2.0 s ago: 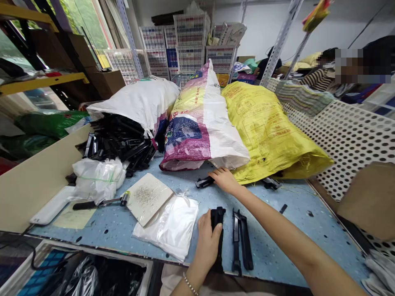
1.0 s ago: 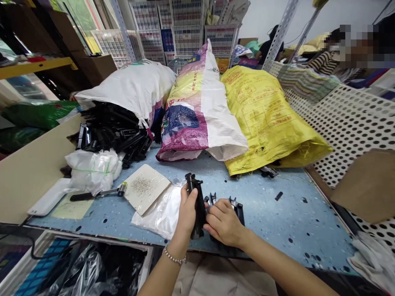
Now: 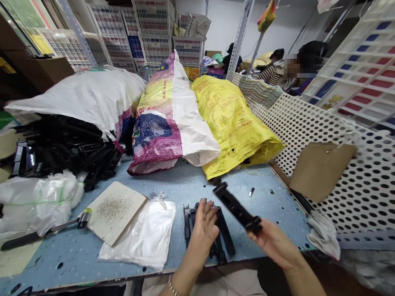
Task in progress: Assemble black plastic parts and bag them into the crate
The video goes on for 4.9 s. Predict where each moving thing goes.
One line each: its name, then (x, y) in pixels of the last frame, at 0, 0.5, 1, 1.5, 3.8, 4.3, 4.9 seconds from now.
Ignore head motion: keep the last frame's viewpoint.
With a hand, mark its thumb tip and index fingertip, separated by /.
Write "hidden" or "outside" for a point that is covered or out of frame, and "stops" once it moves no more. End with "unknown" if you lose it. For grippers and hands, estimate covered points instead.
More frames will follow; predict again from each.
black plastic bracket: (237, 207) (199, 231) (172, 221) hidden hidden hidden hidden
black plastic bracket set: hidden hidden hidden hidden (184, 231) (185, 232) (176, 229)
left hand: (211, 223)/(207, 204) (202, 220)/(205, 223) (175, 213)/(161, 205) (188, 220)/(182, 206) (182, 215)/(180, 213) (182, 216)/(180, 212) (167, 222)/(167, 212)
right hand: (256, 222)/(247, 223) (201, 206)/(201, 205) (206, 215)/(204, 220) (248, 165)/(248, 163) unknown

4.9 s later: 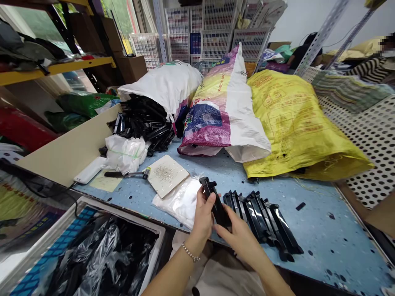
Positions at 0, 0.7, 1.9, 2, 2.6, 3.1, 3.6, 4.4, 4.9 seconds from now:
black plastic bracket set: (215, 203) (224, 191) (203, 207) (203, 204) hidden hidden hidden hidden hidden
black plastic bracket set: (235, 207) (235, 207) (235, 207) (235, 207) (234, 222) (222, 202) (222, 191) (204, 206) outside
clear plastic bag: hidden hidden hidden hidden hidden hidden (191, 200) (199, 199) (58, 295)
left hand: (210, 194)/(208, 188) (199, 203)/(197, 207) (191, 212)/(205, 193) (193, 217)/(209, 197) unknown
right hand: (219, 226)/(221, 204) (229, 204)/(224, 202) (211, 209)/(203, 216) (211, 206)/(203, 213) (233, 204)/(218, 202) (238, 201)/(229, 192) (223, 204)/(220, 200) (210, 218)/(208, 221) (236, 217)/(232, 214)

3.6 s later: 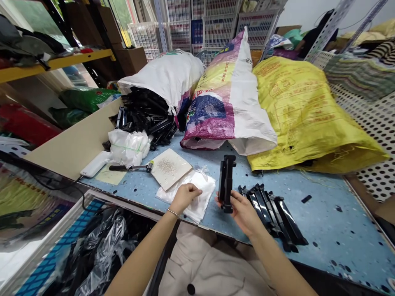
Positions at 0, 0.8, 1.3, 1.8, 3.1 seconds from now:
black plastic bracket set: (226, 183) (209, 199) (66, 291) hidden hidden
black plastic bracket set: (250, 204) (250, 204) (250, 204) (251, 217) (233, 200)
clear plastic bag: (195, 193) (203, 192) (71, 279) hidden hidden
left hand: (201, 192)/(197, 197) (201, 218)/(218, 199) outside/(100, 295) unknown
right hand: (228, 197)/(224, 193) (214, 210)/(212, 213) (241, 209)/(237, 206) (257, 218)/(256, 205) (230, 212)/(220, 212)

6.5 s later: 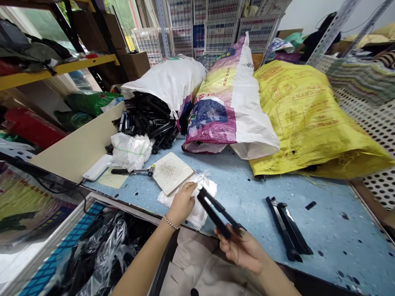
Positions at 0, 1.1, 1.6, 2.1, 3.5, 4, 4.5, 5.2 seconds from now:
black plastic bracket set: (288, 228) (288, 228) (249, 217) (221, 182) (140, 261) hidden hidden hidden
clear plastic bag: hidden hidden (194, 194) (197, 196) (155, 243) hidden hidden hidden
right hand: (229, 226)/(216, 232) (291, 231)/(294, 226) (253, 224)/(248, 220) (222, 191)/(220, 193) (182, 252)/(174, 235) (209, 219)/(204, 215) (266, 195)/(262, 192) (264, 229)/(259, 241)

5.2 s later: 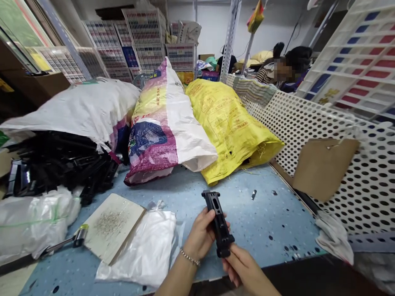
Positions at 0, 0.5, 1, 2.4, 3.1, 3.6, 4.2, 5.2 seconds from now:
black plastic bracket: (217, 222) (196, 252) (193, 235) (216, 235) stops
black plastic bracket: hidden hidden hidden (161, 281) (170, 239) (196, 250) stops
black plastic bracket: hidden hidden hidden hidden hidden hidden (174, 199) (175, 260)
left hand: (214, 212)/(218, 210) (205, 235)/(205, 227) (195, 212)/(197, 209) (190, 223)/(193, 220) (184, 209)/(188, 207) (158, 173)/(155, 167) (176, 212)/(170, 201) (184, 241)/(185, 230)
right hand: (224, 247)/(225, 261) (203, 215)/(201, 204) (205, 261)/(201, 249) (207, 256)/(196, 245) (197, 225)/(198, 229) unknown

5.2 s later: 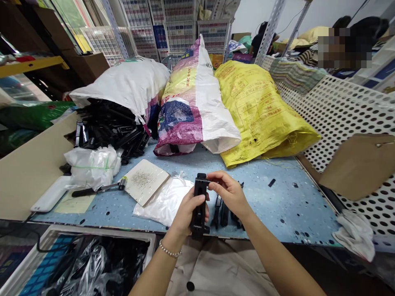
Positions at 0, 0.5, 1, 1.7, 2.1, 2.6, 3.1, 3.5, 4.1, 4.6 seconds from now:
black plastic bracket: (199, 206) (193, 196) (201, 192) (196, 179) (202, 192) (214, 206) stops
black plastic bracket: hidden hidden hidden hidden hidden hidden hidden (205, 196) (203, 201) (194, 202)
left hand: (206, 197)/(206, 193) (194, 181)/(200, 184) (202, 178)/(206, 182) (209, 184)/(191, 166) (207, 179)/(205, 180) (214, 192)/(211, 183) (186, 148)/(181, 149) (211, 204)/(210, 190) (209, 198)/(209, 193) (197, 196)/(192, 186)
right hand: (211, 186)/(207, 181) (202, 214)/(202, 210) (213, 213)/(212, 210) (206, 198)/(210, 214) (209, 215)/(208, 209) (234, 196)/(235, 184) (239, 189)/(234, 181) (206, 183)/(205, 166) (216, 196)/(215, 198) (218, 212)/(215, 214)

